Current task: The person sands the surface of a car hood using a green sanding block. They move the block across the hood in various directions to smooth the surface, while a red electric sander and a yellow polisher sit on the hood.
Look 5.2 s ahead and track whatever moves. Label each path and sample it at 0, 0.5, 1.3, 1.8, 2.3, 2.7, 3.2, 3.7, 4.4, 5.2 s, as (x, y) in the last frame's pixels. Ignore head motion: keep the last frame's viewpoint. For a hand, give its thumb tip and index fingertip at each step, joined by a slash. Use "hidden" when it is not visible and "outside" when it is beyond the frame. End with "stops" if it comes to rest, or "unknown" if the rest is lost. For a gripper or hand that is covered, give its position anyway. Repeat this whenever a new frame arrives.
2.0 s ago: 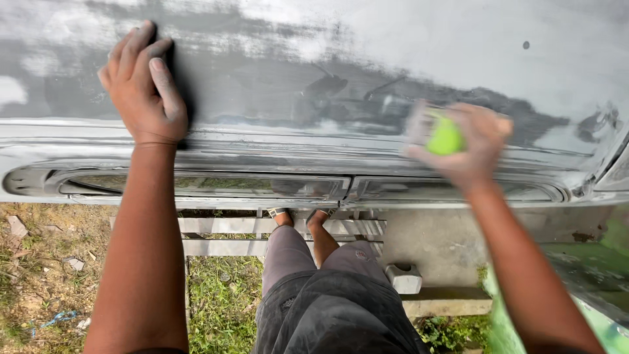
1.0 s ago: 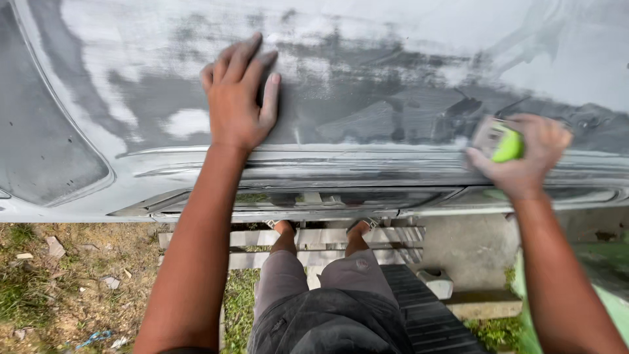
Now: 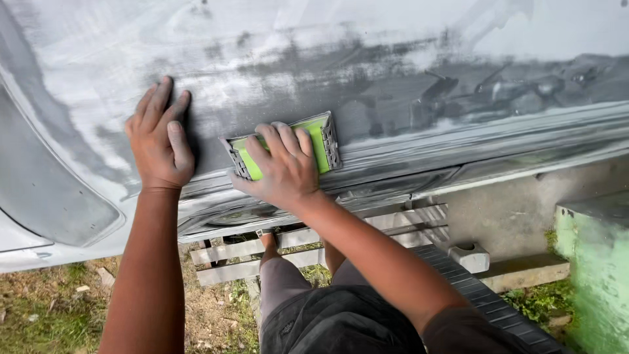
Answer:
green sanding block: (282, 149) (395, 127) (229, 159) (346, 142) (353, 139) (219, 174) (363, 143) (627, 82) (236, 164) (229, 172)
left hand: (173, 129)/(189, 100) (185, 124)/(188, 97) (114, 129)/(125, 102) (77, 131)/(105, 106) (50, 134)/(85, 100) (68, 132)/(96, 101) (244, 93)/(244, 61) (265, 63)/(258, 38) (224, 145)/(208, 110) (223, 187)/(221, 182)
right hand: (228, 177)/(253, 152) (358, 139)/(384, 133) (175, 176)/(208, 147) (321, 145)/(345, 135) (322, 122)/(346, 125) (159, 188)/(182, 180) (309, 153)/(331, 133) (590, 75)/(620, 68) (233, 159)/(235, 149) (286, 182)/(271, 146)

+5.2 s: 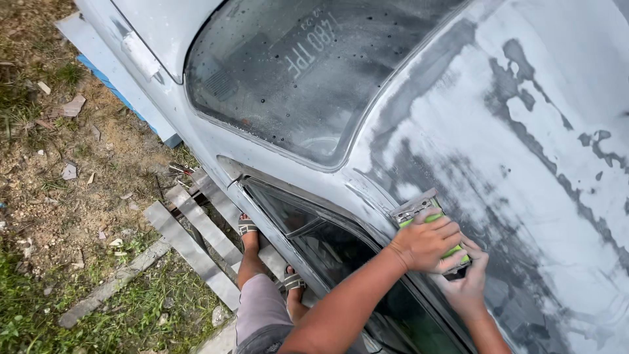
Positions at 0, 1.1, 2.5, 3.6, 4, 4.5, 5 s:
green sanding block: (432, 236) (447, 250) (479, 277) (387, 167) (481, 273) (377, 162) (431, 217)
left hand: (467, 255)/(453, 245) (483, 271)/(477, 254) (515, 297)/(502, 288) (419, 179)/(407, 168) (524, 297)/(507, 288) (406, 172)/(393, 165) (461, 230)/(451, 225)
right hand: (434, 274)/(463, 253) (444, 287)/(474, 260) (472, 319)/(505, 294) (391, 205)/(416, 173) (475, 311)/(513, 294) (388, 203)/(409, 166) (434, 260)/(462, 233)

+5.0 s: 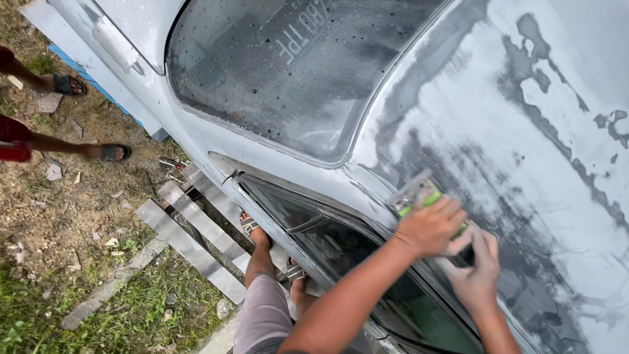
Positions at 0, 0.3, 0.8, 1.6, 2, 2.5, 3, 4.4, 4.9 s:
green sanding block: (434, 216) (330, 163) (422, 210) (452, 234) (334, 155) (420, 203) (327, 158) (530, 263) (617, 265)
left hand: (468, 233)/(457, 227) (342, 159)/(337, 155) (459, 226)/(443, 217) (492, 252)/(475, 245) (352, 160)/(340, 155) (455, 220)/(445, 215) (348, 166)/(340, 160) (557, 290)/(539, 273) (597, 299)/(609, 279)
right hand: (438, 261)/(467, 233) (337, 199)/(345, 154) (429, 257)/(462, 224) (459, 270)/(492, 255) (347, 191)/(353, 150) (436, 248)/(463, 219) (343, 203)/(349, 161) (507, 297)/(541, 283) (599, 332)/(608, 332)

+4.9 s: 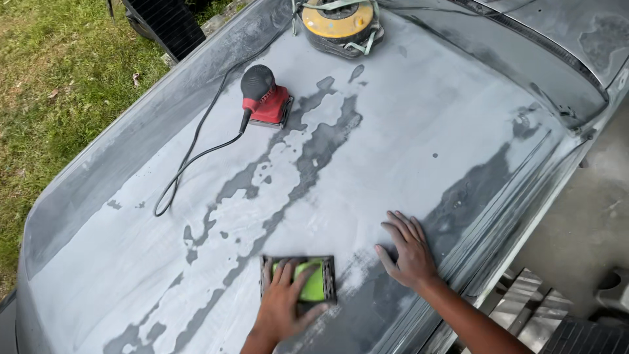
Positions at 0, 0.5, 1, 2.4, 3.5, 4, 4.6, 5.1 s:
green sanding block: (298, 279) (331, 197) (207, 338) (281, 307) outside (417, 183) (409, 186) outside
left hand: (328, 309)/(317, 270) (344, 215)/(336, 185) outside/(210, 325) (296, 327)/(275, 304) outside (437, 197)/(418, 178) (429, 203)/(411, 182) outside/(285, 351)
right hand: (378, 252)/(381, 229) (383, 247)/(387, 229) (383, 245)/(388, 226) (394, 174)/(398, 163) (491, 162)/(495, 153) (511, 155)/(507, 152) stops

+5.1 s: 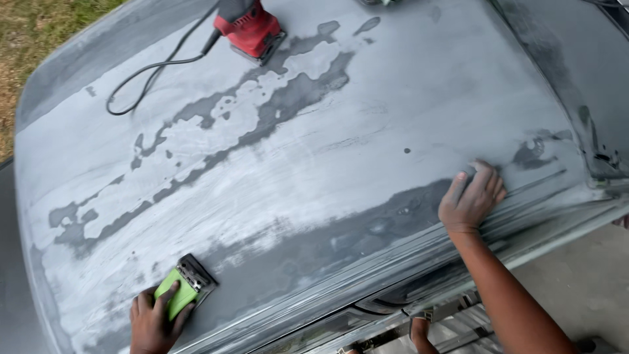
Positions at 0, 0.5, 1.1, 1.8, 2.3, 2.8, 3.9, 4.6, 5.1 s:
green sanding block: (181, 290) (441, 141) (357, 188) (351, 212) (580, 104) (410, 171) (488, 130) (444, 143) (583, 78)
left hand: (197, 309)/(179, 280) (444, 170)/(445, 143) (360, 217)/(362, 192) (355, 239)/(357, 210) (578, 126)/(585, 99) (412, 199)/(414, 168) (490, 156)/(494, 127) (450, 169)/(448, 138) (584, 99)/(586, 78)
right hand: (466, 179)/(473, 169) (497, 192)/(483, 188) (542, 178)/(533, 201) (594, 180)/(561, 198) (610, 185)/(580, 199) (589, 186)/(565, 199) (567, 178)/(553, 196) (571, 171)/(555, 189) (569, 172)/(567, 189)

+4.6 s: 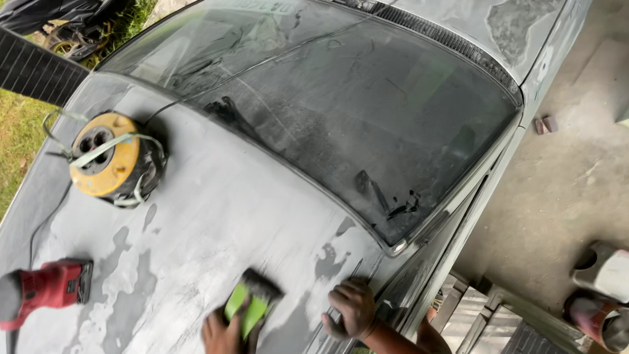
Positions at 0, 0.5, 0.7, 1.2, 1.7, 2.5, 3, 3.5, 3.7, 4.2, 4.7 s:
green sanding block: (249, 305) (333, 168) (296, 244) (310, 215) (275, 305) (306, 293) (369, 223) (374, 216) (371, 230) (339, 331) (300, 298)
left hand: (267, 324)/(249, 298) (344, 186)/(337, 163) (313, 265)/(304, 237) (324, 234)/(313, 209) (290, 330)/(279, 302) (321, 312)/(313, 281) (375, 247)/(376, 215) (384, 239)/(383, 208) (378, 251)/(379, 221) (350, 353)/(318, 309) (201, 346)/(177, 334)
right hand: (325, 317)/(340, 317) (328, 312)/(347, 313) (329, 320)/(348, 320) (332, 318)/(351, 318) (332, 353)/(339, 334) outside/(337, 338) unknown

